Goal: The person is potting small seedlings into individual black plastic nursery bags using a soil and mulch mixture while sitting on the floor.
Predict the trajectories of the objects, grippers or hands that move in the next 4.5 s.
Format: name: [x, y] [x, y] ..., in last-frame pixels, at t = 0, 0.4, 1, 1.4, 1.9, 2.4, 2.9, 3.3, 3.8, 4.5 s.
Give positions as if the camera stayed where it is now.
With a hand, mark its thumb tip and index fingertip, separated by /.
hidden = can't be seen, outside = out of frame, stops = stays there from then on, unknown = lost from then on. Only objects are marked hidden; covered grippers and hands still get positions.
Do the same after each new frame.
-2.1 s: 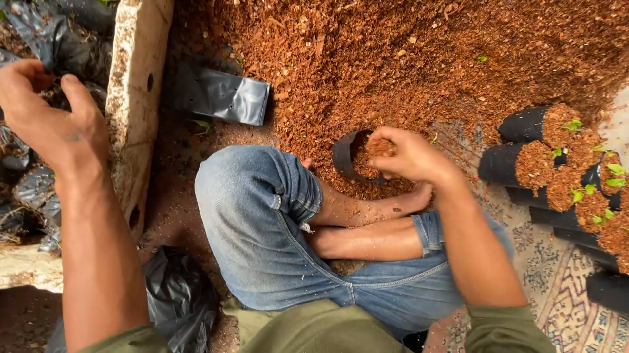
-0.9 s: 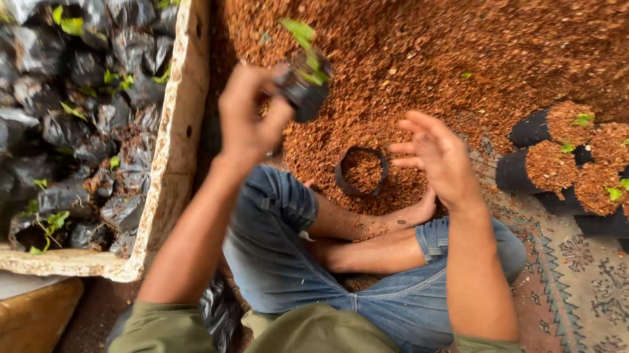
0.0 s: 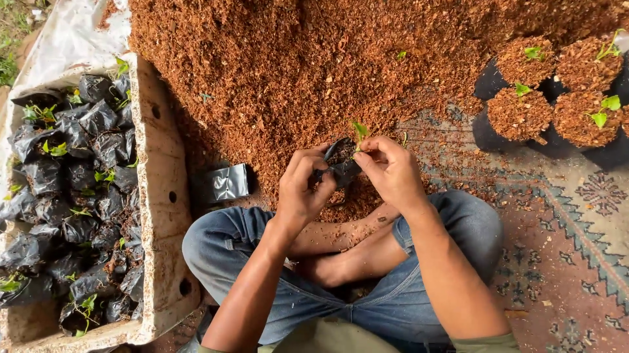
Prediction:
seedling with root ball: [342, 157] [309, 156] [308, 164] [334, 162] [365, 150] [361, 153] [369, 147] [382, 146] [319, 156] [329, 156]
small crumpled black plastic seedling bag: [341, 167] [308, 166] [305, 173] [332, 170] [362, 150] [358, 150] [190, 125] hidden hidden hidden
open black nursery bag: [341, 188] [341, 188] [341, 188] [341, 188] [341, 188] [341, 188] [341, 188] [341, 188] [341, 188] [319, 156]
small green leafy sprig: [361, 131] [393, 149] [405, 139] stops
left hand: [329, 170]/[327, 169] [296, 174]/[291, 171] [296, 185]/[289, 176] [326, 174]/[324, 173] [341, 161]/[338, 152] [332, 154]/[338, 155] [162, 153]/[162, 155] outside/[1, 224] [183, 172]/[170, 158] [315, 169]/[323, 162]
right hand: [358, 158]/[360, 153] [397, 142]/[399, 142] [278, 94]/[271, 59] [334, 149]/[328, 138] [385, 131]/[364, 128] [390, 137]/[372, 136] [386, 138]/[367, 134] [392, 143]/[380, 132] [325, 136]/[320, 130] [339, 170]/[341, 165]

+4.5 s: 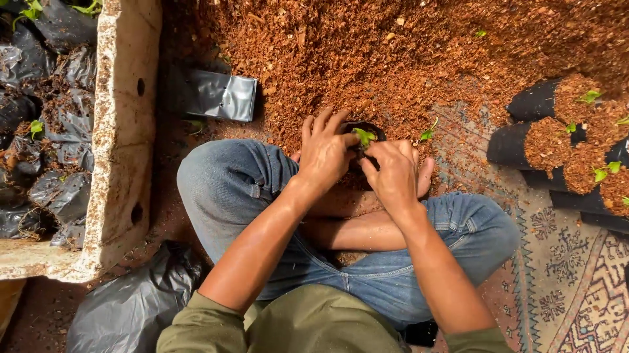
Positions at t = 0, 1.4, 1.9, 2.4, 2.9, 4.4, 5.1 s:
seedling with root ball: [362, 140] [366, 162] [368, 152] [364, 151] [362, 152] [361, 160] [361, 160]
open black nursery bag: [362, 143] [355, 150] [359, 149] [358, 151] [358, 152] [351, 150] [351, 150]
left hand: [344, 152]/[355, 147] [328, 152]/[357, 139] [341, 156]/[351, 145] [345, 157]/[354, 146] [340, 151]/[352, 132] [339, 162]/[354, 134] [380, 197]/[385, 185]
right hand: [365, 159]/[368, 153] [359, 169]/[359, 156] [365, 169]/[369, 159] [366, 165]/[372, 149] [359, 169]/[359, 162] [408, 159]/[396, 133] [375, 144]/[375, 125]

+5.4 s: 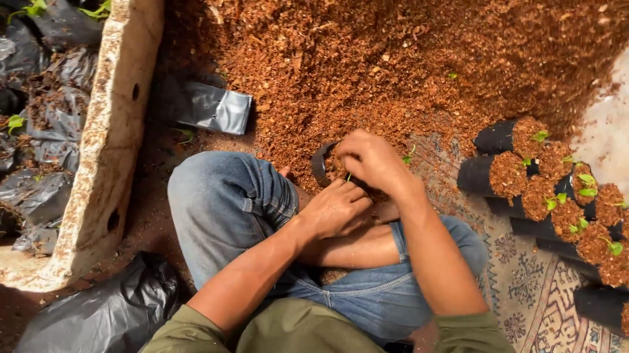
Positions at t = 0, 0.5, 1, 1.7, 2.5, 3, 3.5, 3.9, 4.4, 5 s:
left hand: [366, 214]/[363, 207] [368, 213]/[365, 209] [369, 210]/[377, 192] [372, 219]/[371, 210] [368, 223]/[368, 220] [374, 216]/[374, 210] [352, 177]/[367, 165] [340, 163]/[361, 150] [338, 176]/[353, 162] [348, 166]/[354, 161]
right hand: [347, 161]/[339, 157] [376, 197]/[367, 155] [368, 172]/[368, 156] [342, 170]/[331, 155] [300, 138]/[286, 99] [352, 126]/[343, 114] [368, 157]/[367, 145] [359, 171]/[362, 152] [372, 198]/[378, 158] [377, 197]/[380, 180]

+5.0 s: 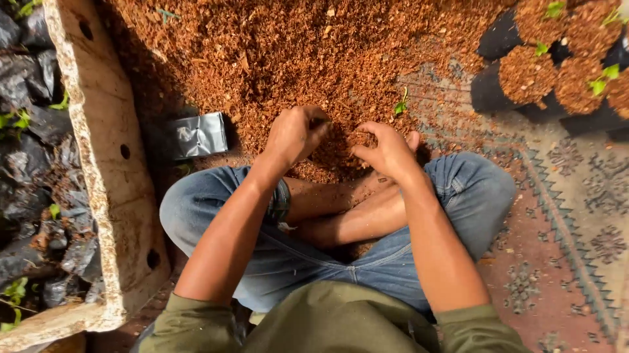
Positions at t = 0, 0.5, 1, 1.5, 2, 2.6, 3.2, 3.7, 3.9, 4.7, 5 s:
open black nursery bag: [334, 147] [334, 147] [334, 147] [334, 147] [312, 140] [307, 140] [307, 141] [306, 132] stops
left hand: [322, 128]/[327, 121] [316, 116]/[318, 112] [266, 87]/[271, 100] [256, 97]/[274, 101] [303, 117]/[308, 115] [299, 115]/[303, 115] [308, 111]/[317, 107] [298, 105]/[305, 88] [286, 142]/[280, 136] [294, 127]/[297, 134] [284, 127]/[286, 122]
right hand: [357, 151]/[359, 132] [313, 158]/[312, 141] [351, 127]/[343, 135] [354, 107]/[328, 110] [315, 110]/[302, 113] [293, 110]/[303, 117] [307, 119]/[312, 120] [328, 119]/[316, 124] [327, 152]/[319, 141] [292, 167]/[286, 142] [299, 155]/[285, 133]

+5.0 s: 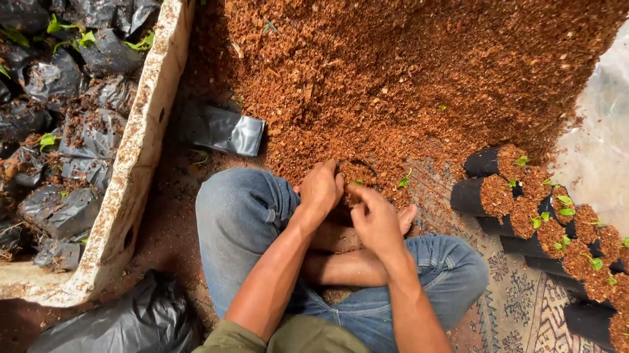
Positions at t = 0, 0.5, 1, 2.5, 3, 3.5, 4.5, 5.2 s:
open black nursery bag: [354, 182] [349, 178] [352, 184] [351, 197] [351, 197] [351, 197] [347, 192] [345, 193]
left hand: [339, 176]/[337, 171] [340, 176]/[343, 172] [340, 181]/[321, 185] [346, 222]/[349, 222] [327, 215]/[339, 212] [339, 212]/[347, 212] [362, 176]/[364, 175] [349, 173]/[355, 171]
right hand: [358, 208]/[349, 184] [347, 212]/[345, 174] [384, 207]/[368, 185] [378, 228]/[357, 215] [372, 221]/[357, 210] [359, 224]/[349, 214] [382, 218]/[374, 193] [365, 204]/[357, 188]

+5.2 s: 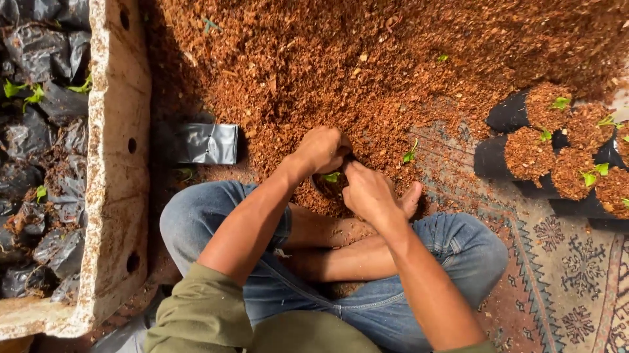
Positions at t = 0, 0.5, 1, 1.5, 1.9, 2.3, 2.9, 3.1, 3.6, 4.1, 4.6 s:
seedling with root ball: [331, 177] [334, 164] [353, 164] [341, 174] [341, 174] [341, 174] [341, 174] [341, 174] [341, 174] hidden hidden
open black nursery bag: [336, 176] [343, 166] [351, 167] [350, 164] [347, 168] [345, 174] stops
left hand: [339, 154]/[347, 150] [328, 151]/[328, 144] [324, 156]/[317, 160] [329, 160]/[322, 173] [325, 166]/[323, 167] [321, 174]/[324, 184] [311, 155]/[294, 139] [307, 143]/[300, 148] [330, 162]/[329, 147] [387, 210]/[390, 194] [391, 208]/[395, 199]
right hand: [355, 187]/[347, 169] [341, 168]/[337, 156] [351, 166]/[347, 161] [336, 197]/[329, 173] [346, 203]/[337, 180] [340, 202]/[335, 183] [377, 192]/[365, 182] [395, 150]/[389, 146] [359, 104]/[385, 71] [354, 140]/[354, 129] [347, 161]/[340, 149]

